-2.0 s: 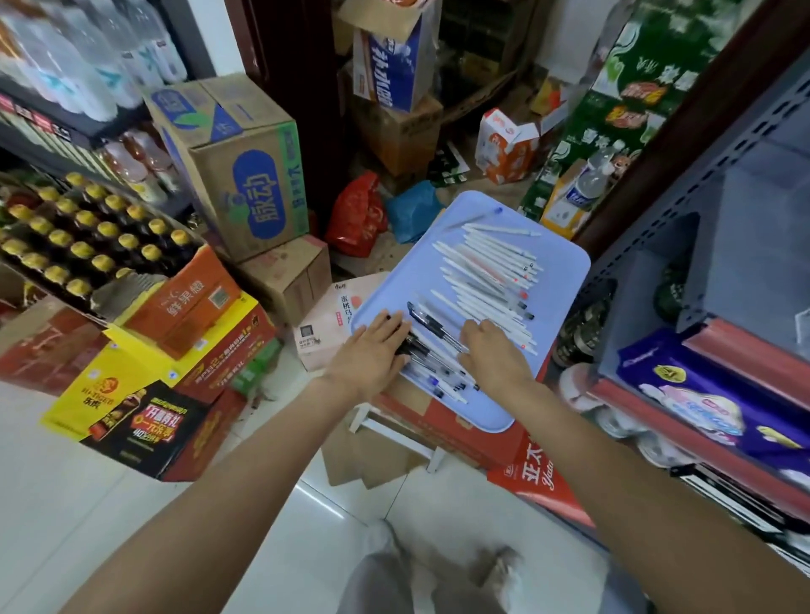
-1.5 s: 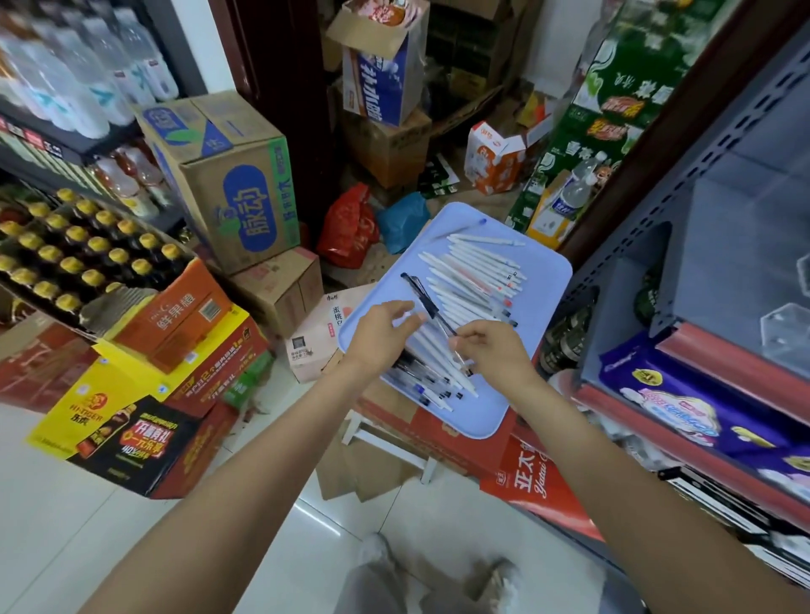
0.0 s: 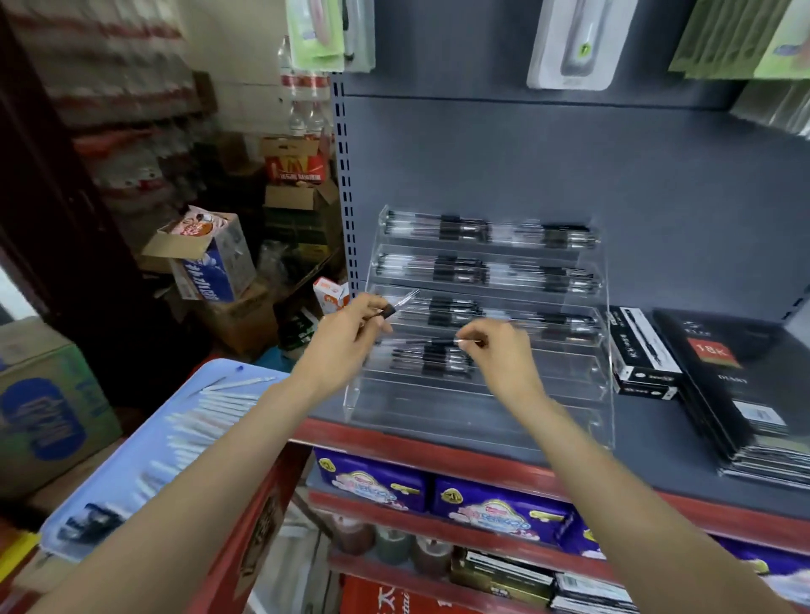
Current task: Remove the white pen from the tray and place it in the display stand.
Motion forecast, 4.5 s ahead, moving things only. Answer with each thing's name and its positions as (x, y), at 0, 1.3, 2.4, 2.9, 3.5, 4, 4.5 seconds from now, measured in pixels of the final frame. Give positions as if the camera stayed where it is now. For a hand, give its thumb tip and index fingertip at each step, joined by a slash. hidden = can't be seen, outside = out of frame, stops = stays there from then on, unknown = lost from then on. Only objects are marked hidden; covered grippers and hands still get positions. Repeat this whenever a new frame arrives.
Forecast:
black-grip clear pen: (383, 311) (412, 346) hidden hidden hidden hidden hidden
black-grip clear pen: hidden hidden hidden (120, 501) (122, 492) (122, 493) (153, 416)
left hand: (379, 313)/(389, 307) (351, 340)/(357, 318) (77, 516)/(97, 495) (80, 534)/(102, 495) (98, 511)/(119, 482) (98, 505)/(118, 473) (147, 406)/(154, 416)
right hand: (462, 339)/(457, 335) (455, 344)/(450, 336) (130, 502)/(138, 483) (148, 516)/(142, 511) (170, 498)/(143, 497) (169, 499)/(137, 499) (137, 449)/(155, 446)

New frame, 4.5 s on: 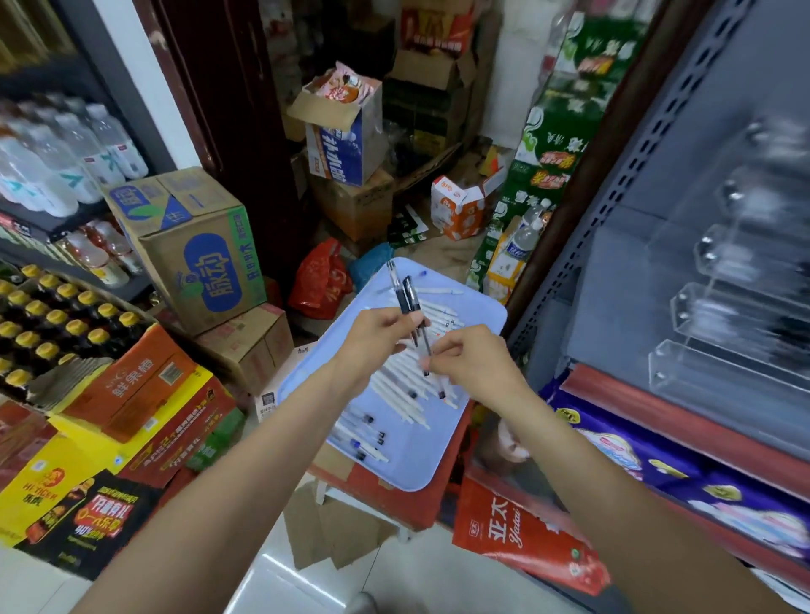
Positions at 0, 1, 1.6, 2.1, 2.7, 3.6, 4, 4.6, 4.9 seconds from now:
black-grip clear pen: (419, 323) outside (780, 330) hidden hidden hidden hidden hidden hidden
black-grip clear pen: (405, 305) (783, 264) (788, 299) outside (774, 330) hidden hidden hidden hidden
black-grip clear pen: hidden hidden hidden hidden hidden hidden (350, 393) (361, 392) (371, 374)
black-grip clear pen: hidden hidden hidden hidden hidden hidden (344, 396) (356, 398) (364, 369)
left hand: (422, 313)/(431, 325) (772, 265)/(771, 237) (773, 293)/(760, 286) (744, 288)/(743, 233) (719, 305)/(714, 264) (315, 410)/(324, 390) (306, 408)/(322, 375) (325, 397)/(334, 381) (347, 374)/(333, 398)
right hand: (416, 357)/(425, 356) outside outside outside outside (379, 416)/(372, 391) (381, 411)/(378, 403) (396, 408)/(393, 397) (382, 408)/(387, 399)

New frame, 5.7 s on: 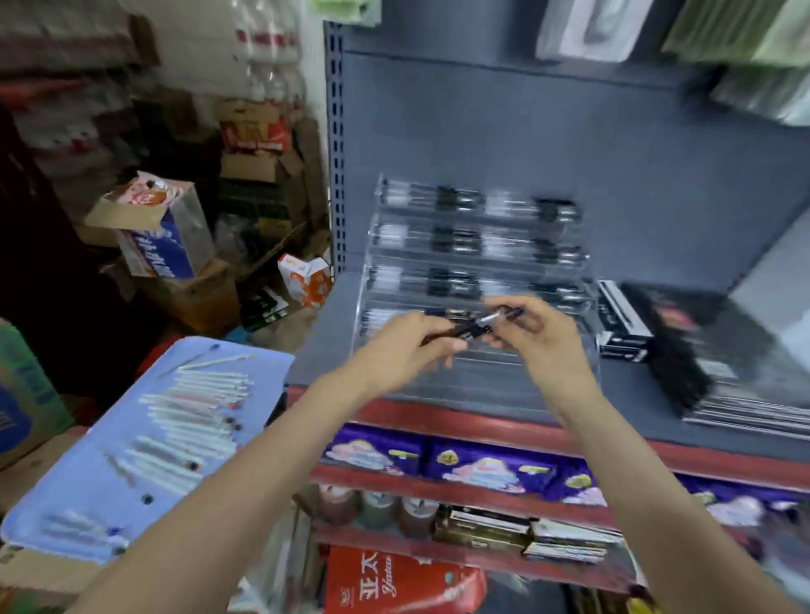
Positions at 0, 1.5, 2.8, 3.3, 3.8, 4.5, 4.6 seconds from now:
black-grip clear pen: (475, 325) (567, 349) hidden hidden hidden hidden hidden
black-grip clear pen: (481, 323) (640, 312) (584, 336) (579, 336) (545, 332) hidden hidden
left hand: (463, 339)/(451, 357) (566, 313)/(574, 305) (564, 342)/(544, 343) (552, 329)/(543, 325) (269, 326)/(276, 327) (160, 443)/(166, 406) (160, 439)/(169, 405)
right hand: (492, 324)/(486, 306) (623, 308)/(624, 300) (600, 355)/(594, 317) (608, 333)/(607, 295) (333, 345)/(314, 337) (215, 422)/(222, 405) (220, 418)/(225, 405)

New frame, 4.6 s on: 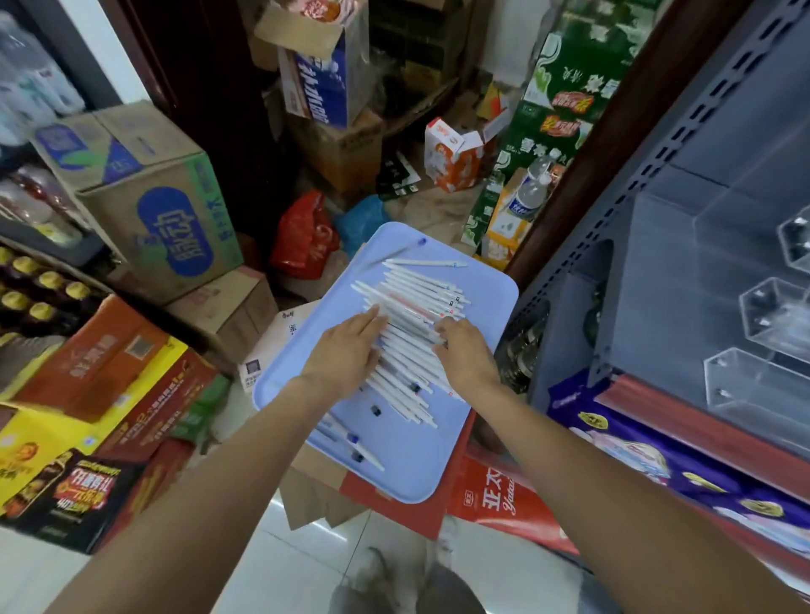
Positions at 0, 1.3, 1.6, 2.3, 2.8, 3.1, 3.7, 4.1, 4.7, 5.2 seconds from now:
frosted white pen: hidden (762, 281) outside outside outside hidden hidden hidden hidden hidden
frosted white pen: hidden (799, 280) outside outside outside outside outside outside hidden hidden
left hand: (375, 347)/(382, 310) (745, 307)/(709, 343) outside outside outside outside outside outside outside (377, 275)/(376, 267)
right hand: (437, 343)/(437, 326) outside outside outside outside outside outside outside outside (439, 283)/(434, 256)

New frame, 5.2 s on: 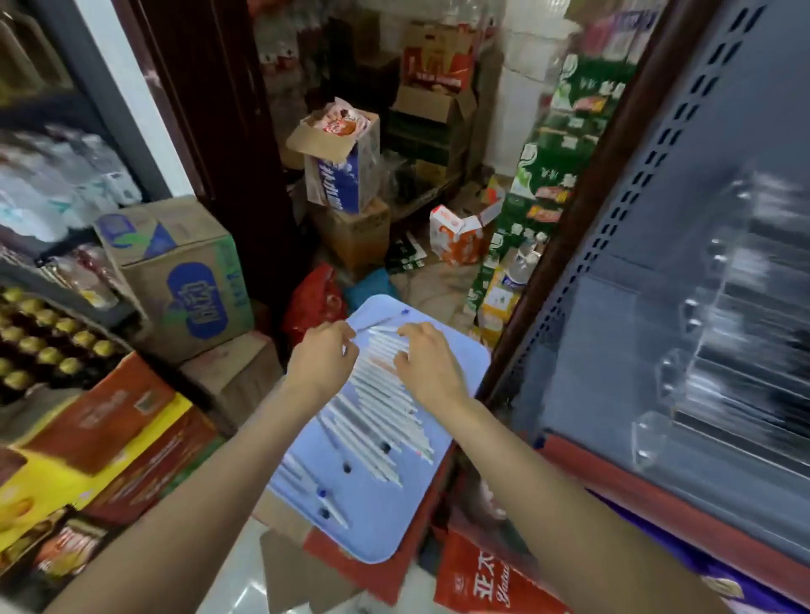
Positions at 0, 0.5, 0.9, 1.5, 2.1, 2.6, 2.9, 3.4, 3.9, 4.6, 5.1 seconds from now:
frosted pen with blue tip: (383, 320) (371, 319) (354, 326) (374, 278) outside outside outside outside outside outside hidden
frosted pink pen: hidden (387, 370) (387, 372) (431, 306) outside outside outside outside stops
left hand: (348, 341)/(350, 334) (341, 340)/(353, 320) (331, 335)/(336, 332) (382, 272)/(382, 299) outside outside outside outside outside outside outside
right hand: (399, 349)/(399, 326) (392, 372)/(395, 353) (396, 369)/(398, 368) (431, 313)/(426, 306) outside outside outside outside outside outside outside

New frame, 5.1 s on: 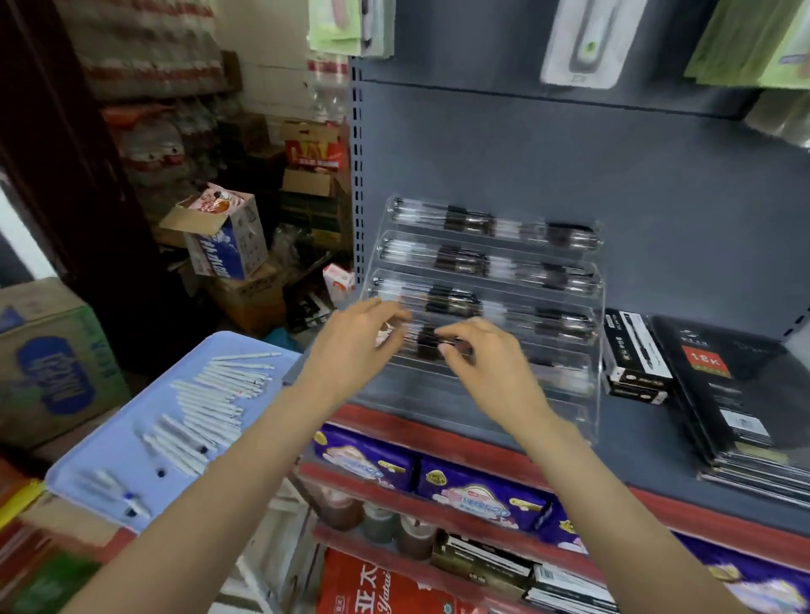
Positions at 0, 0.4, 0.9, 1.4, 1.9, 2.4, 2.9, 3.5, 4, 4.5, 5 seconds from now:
frosted pen with black tip: hidden hidden (112, 459) (85, 412) (98, 347) (341, 308) (511, 313) (510, 305) (492, 312) (550, 336) (551, 355)
frosted pen with black tip: hidden hidden (160, 428) (154, 423) (161, 352) (424, 330) (587, 344) (574, 340) (527, 359) hidden hidden
left hand: (402, 327)/(407, 316) (137, 410)/(148, 404) (119, 453)/(146, 437) (102, 429)/(83, 437) (133, 347)/(154, 347) (345, 305)/(331, 296) (489, 301)/(479, 288) (488, 282)/(489, 286) (487, 271)/(494, 274) (562, 341)/(564, 319) (517, 340)/(519, 333)
right hand: (440, 343)/(433, 329) (176, 412)/(180, 402) (193, 441)/(196, 438) (188, 440)/(176, 450) (165, 387)/(165, 384) (413, 326)/(388, 353) (575, 333)/(583, 333) (585, 332)/(578, 333) (561, 350)/(546, 348) (574, 337)/(572, 326) (578, 363)/(590, 316)

